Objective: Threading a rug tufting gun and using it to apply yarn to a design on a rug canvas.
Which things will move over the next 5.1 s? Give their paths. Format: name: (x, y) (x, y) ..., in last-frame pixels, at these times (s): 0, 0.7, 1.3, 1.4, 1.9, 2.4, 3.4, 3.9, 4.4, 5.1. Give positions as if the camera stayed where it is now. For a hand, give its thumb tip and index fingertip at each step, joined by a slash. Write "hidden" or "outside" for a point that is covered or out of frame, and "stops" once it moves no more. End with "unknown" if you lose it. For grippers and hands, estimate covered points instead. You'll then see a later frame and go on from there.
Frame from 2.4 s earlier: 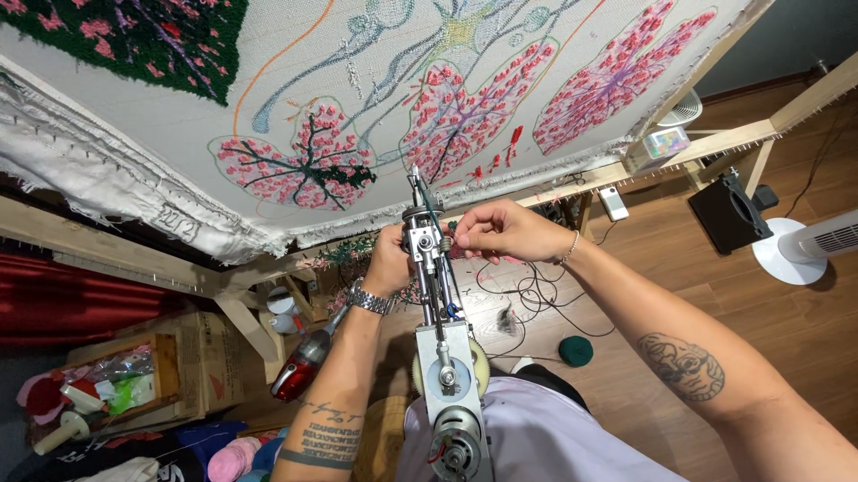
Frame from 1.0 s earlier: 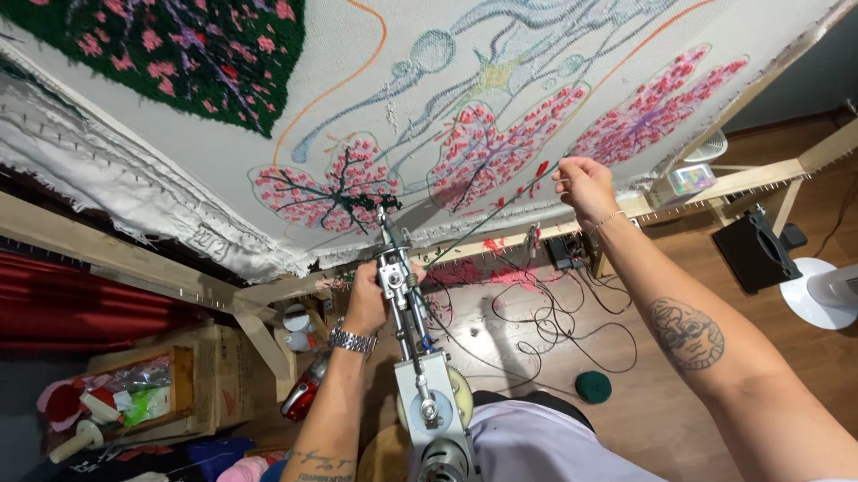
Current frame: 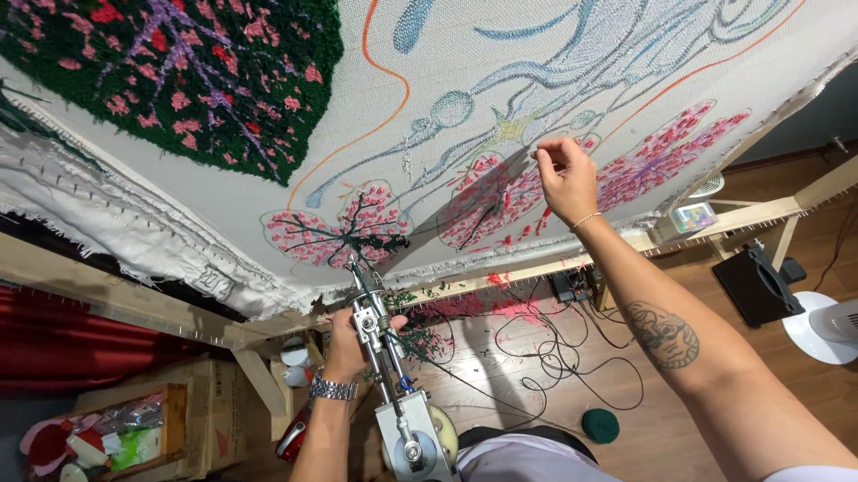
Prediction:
silver and blue tufting gun: (397, 391) (393, 419) (381, 433) (379, 433) (390, 416) (428, 345) (486, 297) (498, 304) (503, 313) (513, 321)
dark green yarn strand: (483, 217) (440, 255) (437, 263) (434, 267) (389, 311) (406, 297) (439, 276) (536, 272) (544, 274) (551, 285)
left hand: (384, 313)/(378, 329) (364, 329)/(369, 340) (372, 344)/(359, 366) (370, 343)/(357, 367) (348, 331)/(363, 335) (362, 293)/(360, 305) (405, 280)/(396, 290) (411, 289)/(403, 296) (415, 302)/(407, 320) (423, 307)/(414, 327)
right hand: (541, 149)/(541, 148) (478, 205)/(478, 201) (477, 206)/(478, 203) (476, 210)/(478, 205) (426, 295)/(415, 289) (461, 293)/(456, 305) (478, 277)/(460, 262) (613, 268)/(613, 265) (633, 277)/(631, 274) (642, 284)/(640, 284)

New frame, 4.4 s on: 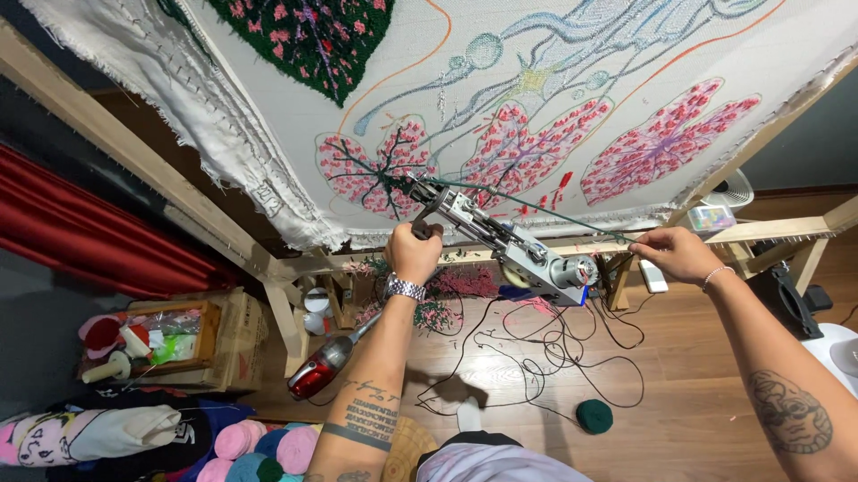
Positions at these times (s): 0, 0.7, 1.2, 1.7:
silver and blue tufting gun: (509, 248) (517, 255) (540, 264) (558, 266)
dark green yarn strand: (547, 210) (551, 218) (486, 210) (486, 210)
left hand: (438, 227)/(429, 242) (443, 232)/(433, 248) (460, 243)/(456, 252) (476, 253)/(475, 251)
right hand: (633, 249)/(632, 249) (639, 254)/(638, 257) (599, 253)/(586, 259) (586, 254)/(568, 248)

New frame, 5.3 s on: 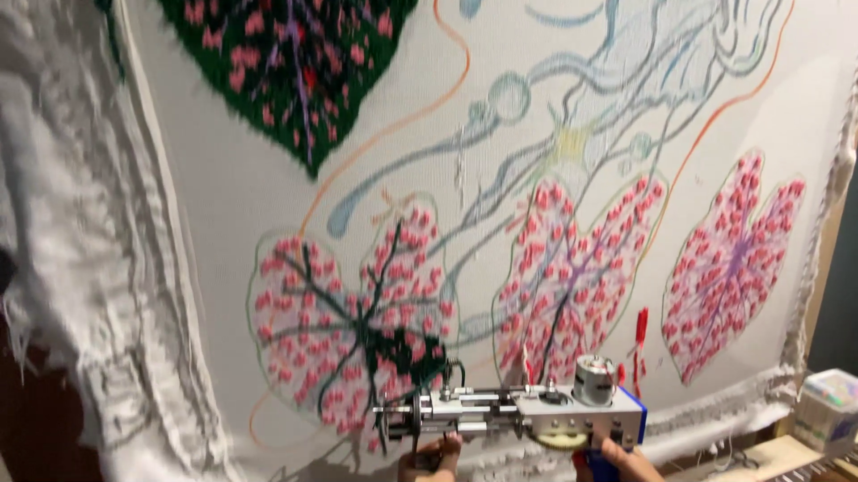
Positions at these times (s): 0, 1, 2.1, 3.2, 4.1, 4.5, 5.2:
silver and blue tufting gun: (536, 414) (571, 442) (590, 443) (587, 427) (580, 432) (563, 438) (568, 440)
dark green yarn strand: hidden outside (504, 469) (504, 459) (496, 468) (483, 475) (485, 472)
left hand: (458, 442)/(443, 449) (483, 462)/(489, 471) (494, 473)/(492, 452) (501, 447)/(493, 431) (490, 440)/(490, 434) (488, 431)/(491, 426) (484, 443)/(481, 437)
right hand: (607, 437)/(586, 440) (645, 468)/(602, 477) (648, 481)/(614, 480) (658, 460)/(612, 464) (633, 470)/(604, 471) outside outside

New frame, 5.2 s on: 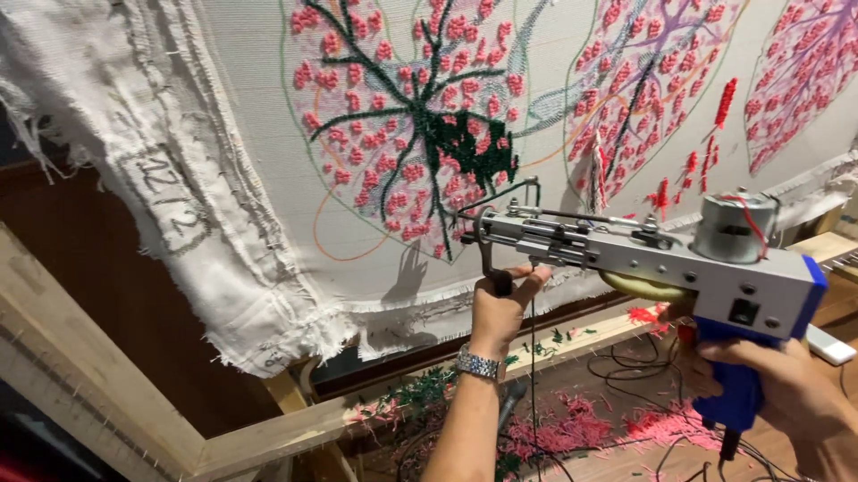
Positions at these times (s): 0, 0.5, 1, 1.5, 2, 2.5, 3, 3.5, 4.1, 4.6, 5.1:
silver and blue tufting gun: (657, 265) (649, 252) (643, 250) (595, 239) (593, 244) (645, 256) (649, 265) (639, 262) (628, 264) (640, 265) (628, 261)
dark green yarn strand: (534, 315) (535, 301) (522, 300) (510, 283) (504, 287) (523, 307) (528, 318) (523, 314) stops
left hand: (542, 273)/(536, 272) (540, 252)/(525, 255) (535, 249)/(522, 252) (521, 238)/(506, 245) (518, 242)/(503, 247) (538, 266)/(538, 270) (545, 287)/(538, 288) (544, 282)/(538, 282) (543, 273)/(539, 275) stops
right hand: (707, 349)/(685, 328) (684, 340)/(664, 323) (674, 330)/(653, 315) (599, 309)/(593, 299) (598, 317)/(590, 306) (677, 343)/(668, 318) (689, 356)/(677, 338) (672, 345)/(660, 332) (655, 347)/(646, 325) (670, 348)/(658, 335) (658, 347)/(642, 331)

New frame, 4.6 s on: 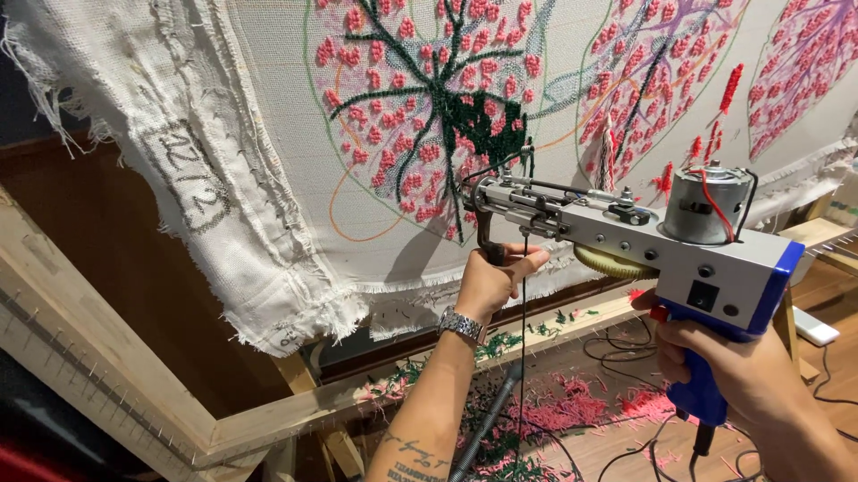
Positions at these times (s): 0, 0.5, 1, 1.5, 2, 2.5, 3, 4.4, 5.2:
silver and blue tufting gun: (637, 246) (625, 243) (636, 246) (630, 245) (639, 246) (633, 248) (627, 242) (582, 236) (582, 237)
dark green yarn strand: (524, 292) (519, 293) (522, 293) (521, 293) (523, 290) (520, 291) (519, 291) (551, 275) (507, 263)
left hand: (545, 256)/(541, 257) (538, 256)/(535, 257) (542, 261)/(538, 257) (541, 258)/(535, 257) (542, 258)/(535, 256) (541, 261)/(533, 259) (538, 257)/(533, 256) (506, 227)/(494, 221) (506, 225)/(497, 221)
right hand: (666, 325)/(655, 313) (655, 324)/(639, 309) (669, 328)/(659, 314) (656, 321)/(643, 306) (671, 325)/(661, 311) (663, 326)/(643, 312) (655, 318)/(642, 306) (589, 304)/(590, 311) (594, 309)/(595, 309)

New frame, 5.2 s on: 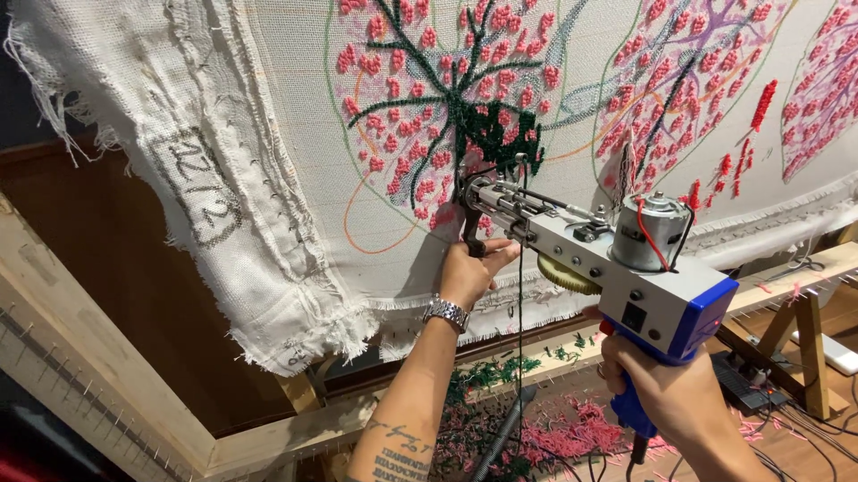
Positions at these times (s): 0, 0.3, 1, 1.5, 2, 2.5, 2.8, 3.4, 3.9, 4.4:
silver and blue tufting gun: (599, 265) (596, 265) (599, 244) (600, 238) (620, 236) (673, 250) (690, 248) (634, 268) (616, 256) (588, 270)
dark green yarn strand: (520, 288) (517, 288) (531, 279) (531, 278) (528, 271) (538, 284) (542, 300) (516, 326) (513, 314) (510, 300)
left hand: (520, 249)/(510, 245) (516, 249)/(509, 245) (514, 226)/(508, 227) (512, 217)/(500, 215) (511, 217)/(513, 215) (545, 258)/(562, 259) (557, 273)/(561, 276) (533, 309)/(522, 317) (524, 297)/(526, 300) (506, 255)/(507, 260)
right hand: (612, 340)/(613, 341) (605, 337)/(598, 337) (607, 322)/(599, 311) (604, 314)/(594, 302) (626, 314)/(613, 288) (824, 334)/(791, 306) (721, 345)/(691, 314) (671, 348)/(655, 324) (649, 331)/(640, 317) (594, 346)/(591, 337)

